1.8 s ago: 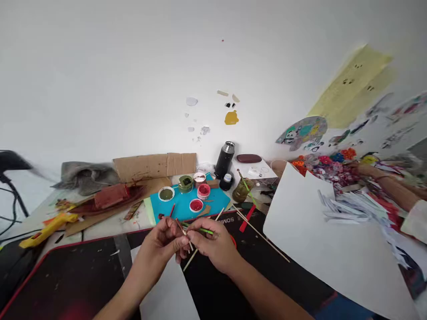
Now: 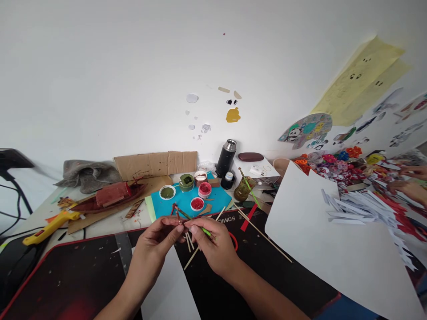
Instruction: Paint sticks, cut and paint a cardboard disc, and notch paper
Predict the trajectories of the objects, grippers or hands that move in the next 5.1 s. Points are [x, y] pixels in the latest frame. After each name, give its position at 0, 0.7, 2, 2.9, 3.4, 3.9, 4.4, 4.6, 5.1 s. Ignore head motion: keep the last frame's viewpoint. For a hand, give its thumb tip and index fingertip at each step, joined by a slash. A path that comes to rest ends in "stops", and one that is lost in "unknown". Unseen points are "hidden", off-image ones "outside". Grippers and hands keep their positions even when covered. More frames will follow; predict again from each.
green paintbrush: [196, 223] [224, 211] [228, 210] [222, 220] [221, 221] [220, 222] [223, 217] stops
right hand: [191, 225]/[182, 230] [241, 205]/[224, 220] [242, 205]/[225, 216] [235, 213]/[220, 226] [234, 214]/[218, 227] [233, 215]/[217, 228] [237, 211]/[221, 223] stops

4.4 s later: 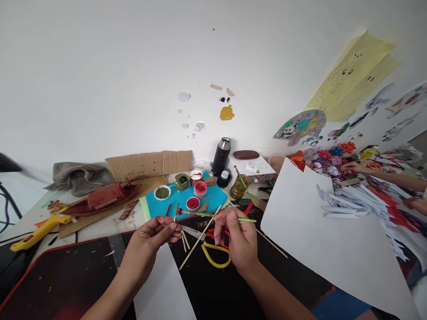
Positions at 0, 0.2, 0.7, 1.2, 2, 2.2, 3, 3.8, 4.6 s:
green paintbrush: [217, 216] [215, 216] [216, 217] [216, 217] [196, 220] [187, 222] [186, 224] [191, 218] [196, 223]
thin wooden stick with red paint: [177, 212] [176, 211] [176, 212] [175, 212] [167, 216] [167, 217] [171, 216] [178, 224] [173, 229]
left hand: [180, 223]/[175, 224] [179, 222]/[177, 224] [179, 222]/[177, 225] [181, 223]/[174, 224] [173, 222]/[169, 224] [173, 225]/[167, 226] [176, 227]/[173, 230] [172, 221]/[174, 219] [165, 235]/[159, 225]
right hand: [230, 209]/[215, 222] [229, 208]/[214, 222] [229, 209]/[214, 222] [228, 209]/[213, 223] [194, 221]/[183, 227] [181, 227]/[176, 230] [173, 234]/[176, 237] [184, 229]/[185, 232] [192, 235]/[190, 239]

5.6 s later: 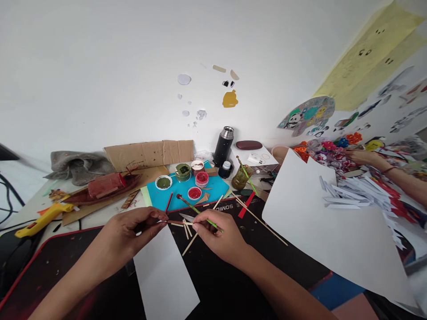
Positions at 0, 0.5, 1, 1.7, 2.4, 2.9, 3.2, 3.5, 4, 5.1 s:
green paintbrush: [199, 213] [199, 213] [207, 208] [212, 212] [217, 206] [213, 212] [217, 210] [216, 216] [227, 220] [232, 217]
thin wooden stick with red paint: [176, 222] [175, 223] [163, 218] [166, 207] [167, 202] [163, 202] [170, 203] [172, 201] [180, 198] [185, 200]
right hand: [194, 224]/[191, 228] [194, 225]/[191, 228] [206, 212]/[197, 215] [223, 211]/[203, 217] [227, 202]/[211, 211] [223, 214]/[204, 218] [226, 209]/[210, 215] [224, 220]/[206, 222] [234, 228]/[217, 228] [237, 224]/[222, 222]

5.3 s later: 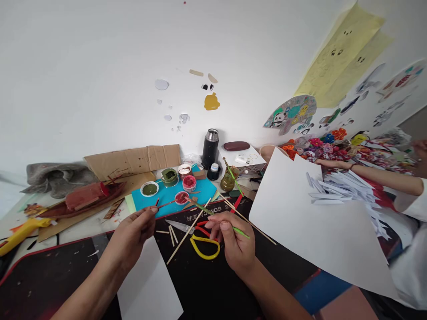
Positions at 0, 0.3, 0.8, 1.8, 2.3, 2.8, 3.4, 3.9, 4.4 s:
green paintbrush: [218, 218] [205, 227] [221, 216] [209, 215] [207, 215] [208, 214] [209, 215] [209, 215] [203, 225]
thin wooden stick with red paint: [165, 204] [165, 205] [168, 209] [169, 216] [169, 219] [171, 218] [169, 217] [164, 210] [161, 209]
left hand: [160, 206]/[149, 218] [162, 204]/[157, 210] [156, 218]/[154, 219] [154, 233]/[162, 230] [153, 233]/[165, 231] [155, 231]/[166, 231] [156, 230]/[162, 227] [155, 213]/[150, 216] [160, 213]/[143, 226]
right hand: [222, 221]/[206, 221] [212, 234]/[195, 234] [229, 217]/[214, 219] [217, 214]/[202, 220] [214, 213]/[201, 220] [217, 211]/[203, 218] [217, 213]/[203, 220] [218, 213]/[204, 218] [210, 229]/[195, 231]

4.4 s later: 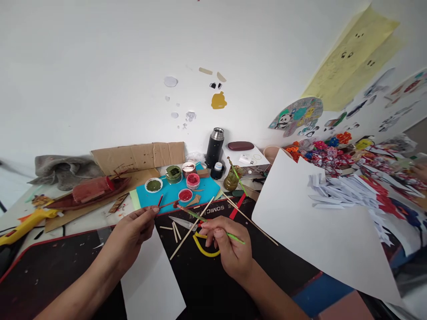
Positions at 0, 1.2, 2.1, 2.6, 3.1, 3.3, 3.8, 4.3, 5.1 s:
green paintbrush: [209, 222] [216, 218] [215, 218] [216, 217] [218, 215] stops
thin wooden stick with red paint: [167, 205] hidden [170, 207] [145, 173] [150, 168] [150, 169] hidden hidden [117, 173]
right hand: [216, 227]/[201, 228] [224, 220]/[208, 222] [224, 217]/[209, 221] [224, 216]/[211, 220] [226, 212]/[212, 217] [225, 212]/[211, 217] [226, 211]/[212, 218] [228, 212]/[213, 218] [231, 210]/[216, 218]

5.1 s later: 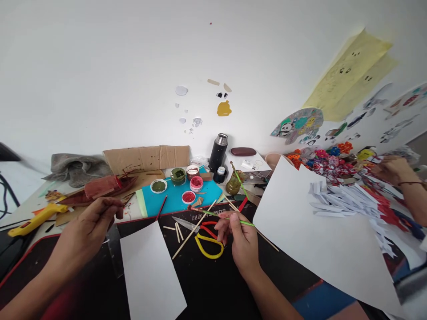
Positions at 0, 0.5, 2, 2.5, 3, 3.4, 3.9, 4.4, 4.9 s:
green paintbrush: [222, 216] [215, 220] [229, 208] [229, 221] [228, 219] [224, 222] stops
short plain wooden stick: [169, 228] [169, 228] [169, 228] [169, 228] [169, 228] [169, 228] [171, 228] [167, 206] [172, 210]
left hand: [117, 207]/[119, 208] [126, 213]/[115, 238] [159, 199]/[156, 201] [173, 198]/[168, 203] unknown
right hand: [233, 211]/[219, 219] [229, 213]/[215, 221] [244, 202]/[230, 210] [244, 206]/[231, 222] [243, 205]/[231, 221] [238, 207]/[228, 222] [236, 207]/[227, 222] stops

